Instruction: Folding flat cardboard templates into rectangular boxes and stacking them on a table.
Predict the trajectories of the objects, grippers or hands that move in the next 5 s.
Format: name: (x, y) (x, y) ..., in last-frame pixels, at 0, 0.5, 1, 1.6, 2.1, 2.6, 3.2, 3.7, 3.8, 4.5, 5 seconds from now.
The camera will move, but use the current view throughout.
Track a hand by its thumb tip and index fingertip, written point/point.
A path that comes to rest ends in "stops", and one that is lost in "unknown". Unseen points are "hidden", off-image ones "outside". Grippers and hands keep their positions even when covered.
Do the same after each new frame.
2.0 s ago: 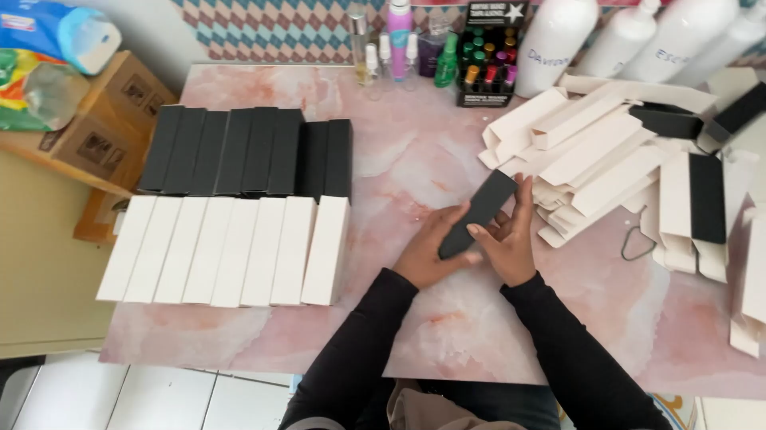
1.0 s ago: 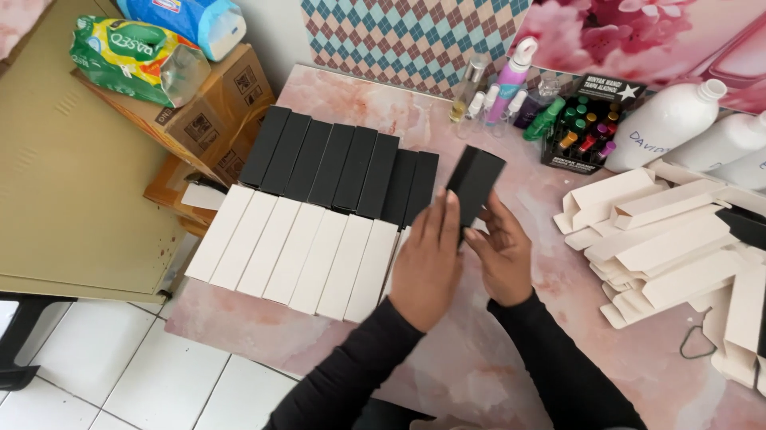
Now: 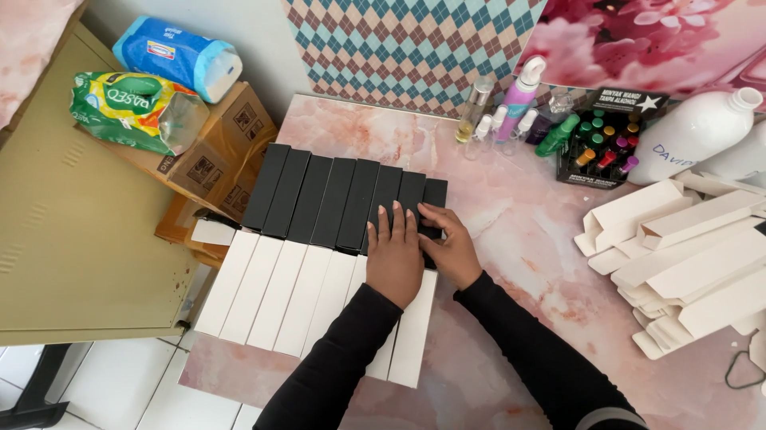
black cardboard box: outside outside outside outside outside outside outside outside outside (709, 343) (615, 379)
left hand: (416, 250)/(410, 213) (445, 324)/(433, 275) (435, 328)/(435, 282) (647, 395)/(667, 383) outside (755, 344)/outside outside outside outside outside/(746, 295) (645, 415)/(654, 393)
right hand: (418, 235)/(420, 203) (449, 297)/(445, 283) (442, 321)/(438, 297) (573, 377)/(574, 391) outside outside outside outside outside outside (670, 411)/(691, 388)

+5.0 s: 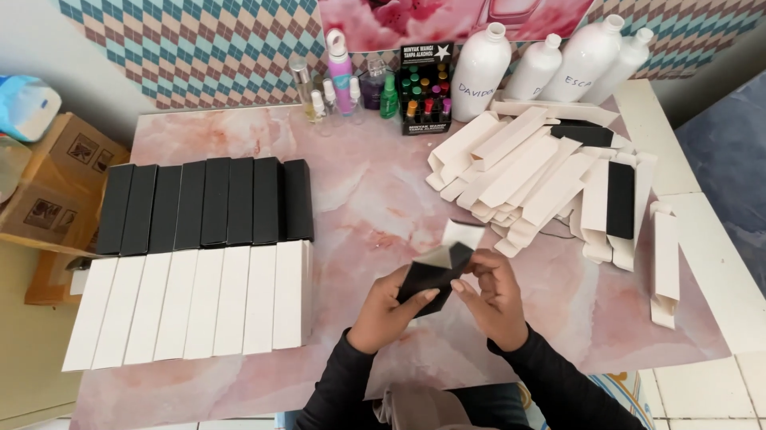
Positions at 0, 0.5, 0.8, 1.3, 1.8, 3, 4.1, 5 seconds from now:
black cardboard box: (433, 277) (416, 290) (417, 297) (417, 284) (408, 277) (428, 287) (419, 283) (417, 282)
left hand: (434, 291)/(440, 272) (420, 310)/(414, 278) (420, 304)/(410, 300) (422, 306)/(398, 251) (420, 287)/(398, 242) (402, 239)/(397, 223) (406, 234)/(406, 229) (406, 230)/(406, 231)
right hand: (458, 283)/(468, 260) (430, 298)/(439, 260) (434, 282)/(466, 277) (435, 233)/(442, 235) (419, 235)/(421, 232) (417, 234)/(418, 239) (419, 235)/(418, 217) (415, 232)/(416, 236)

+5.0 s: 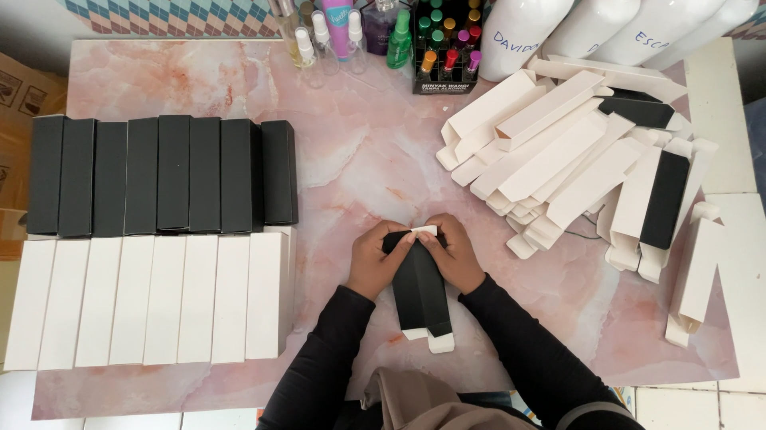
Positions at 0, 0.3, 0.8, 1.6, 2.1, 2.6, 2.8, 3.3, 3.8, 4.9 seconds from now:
black cardboard box: (419, 284) (419, 287) (424, 200) (418, 271) (412, 277) (415, 286) (417, 284) (417, 284) (418, 281) (411, 278)
left hand: (412, 230)/(412, 230) (414, 235)/(412, 224) (409, 235)/(410, 225) (420, 255)/(413, 221) (416, 247)/(395, 202) (412, 242)/(408, 234) (422, 252)/(415, 236) (412, 242)/(409, 220) (418, 240)/(412, 228) (413, 243)/(397, 208)
right hand: (422, 229)/(423, 233) (424, 234)/(426, 237) (470, 209)/(480, 217) (428, 242)/(424, 213) (423, 231)/(418, 228) (424, 232)/(419, 235) (427, 228)/(421, 231) (425, 232)/(429, 225) (430, 230)/(426, 232) (434, 226)/(427, 223)

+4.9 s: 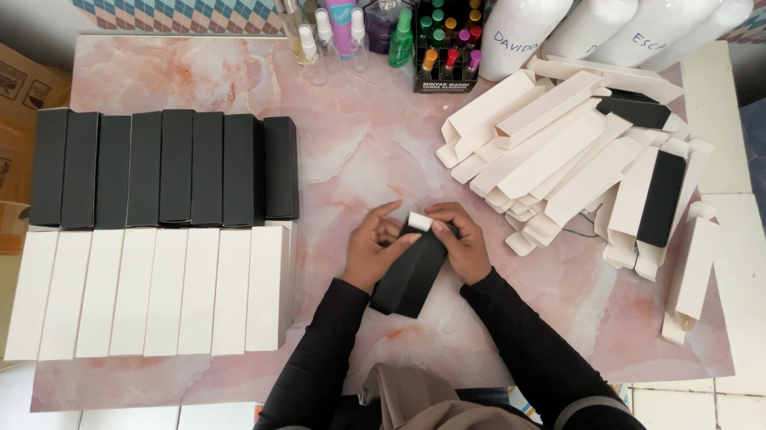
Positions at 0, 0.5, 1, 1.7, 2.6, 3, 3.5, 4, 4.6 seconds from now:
black cardboard box: (410, 272) (415, 263) (401, 284) (392, 299) (396, 293) (387, 256) (413, 282) (411, 293) (407, 289)
left hand: (412, 237)/(397, 203) (391, 260)/(390, 242) (413, 306)/(374, 250) (401, 314)/(400, 288) (397, 309)/(394, 297) (382, 298)/(344, 252) (406, 307)/(404, 271) (414, 310)/(408, 288) (411, 307)/(405, 298)
right hand: (433, 220)/(427, 218) (424, 280)/(438, 272) (416, 302)/(423, 262) (425, 323)/(428, 300) (403, 315)/(403, 308) (435, 300)/(479, 271) (430, 302)/(427, 269) (426, 314)/(439, 301) (425, 305)/(417, 303)

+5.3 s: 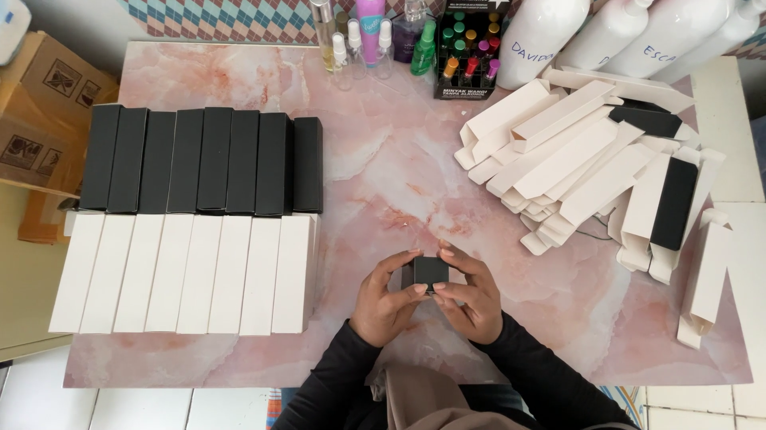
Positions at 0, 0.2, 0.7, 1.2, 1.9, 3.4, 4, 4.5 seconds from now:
black cardboard box: (427, 272) (426, 269) (432, 261) (373, 201) (312, 149) (302, 161) stops
left hand: (427, 289)/(427, 284) (422, 286)/(427, 276) (419, 316)/(421, 287) (372, 270)/(368, 235) (329, 224)/(295, 174) (304, 264)/(273, 218) (287, 256)/(281, 222) (287, 263)/(286, 221)
right hand: (439, 291)/(433, 287) (437, 288)/(433, 282) (456, 232)/(456, 219) (376, 231)/(384, 193) (317, 167)/(331, 143) (311, 253)/(319, 243) (287, 241)/(295, 189) (298, 253)/(299, 210)

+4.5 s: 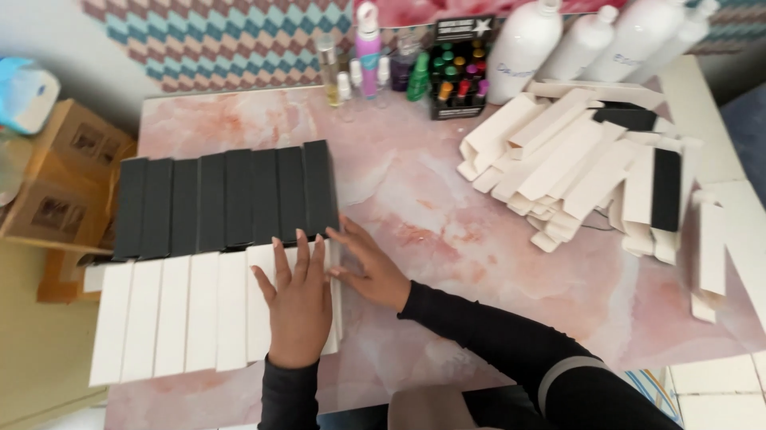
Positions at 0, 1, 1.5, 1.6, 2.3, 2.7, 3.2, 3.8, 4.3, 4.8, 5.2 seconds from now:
white cardboard box template: (549, 125) (549, 125) (569, 134) (565, 149) (456, 249) (453, 251) (449, 259) stops
left hand: (323, 280)/(320, 240) (542, 173)/(543, 139) (548, 167)/(549, 152) (543, 182)/(546, 168) (465, 268)/(454, 238) (462, 270)/(453, 235) (460, 283)/(449, 240) (466, 303)/(447, 238) (468, 303)/(448, 238) (470, 305)/(437, 233) (469, 305)/(436, 233)
right hand: (333, 269)/(330, 229) (542, 181)/(549, 167) (561, 181)/(582, 155) (567, 181)/(588, 161) (475, 262)/(484, 227) (467, 295)/(467, 256) (467, 257)/(462, 245) (464, 219)/(472, 222) (482, 293)/(492, 296) (452, 256)/(462, 246) (441, 203)/(454, 202)

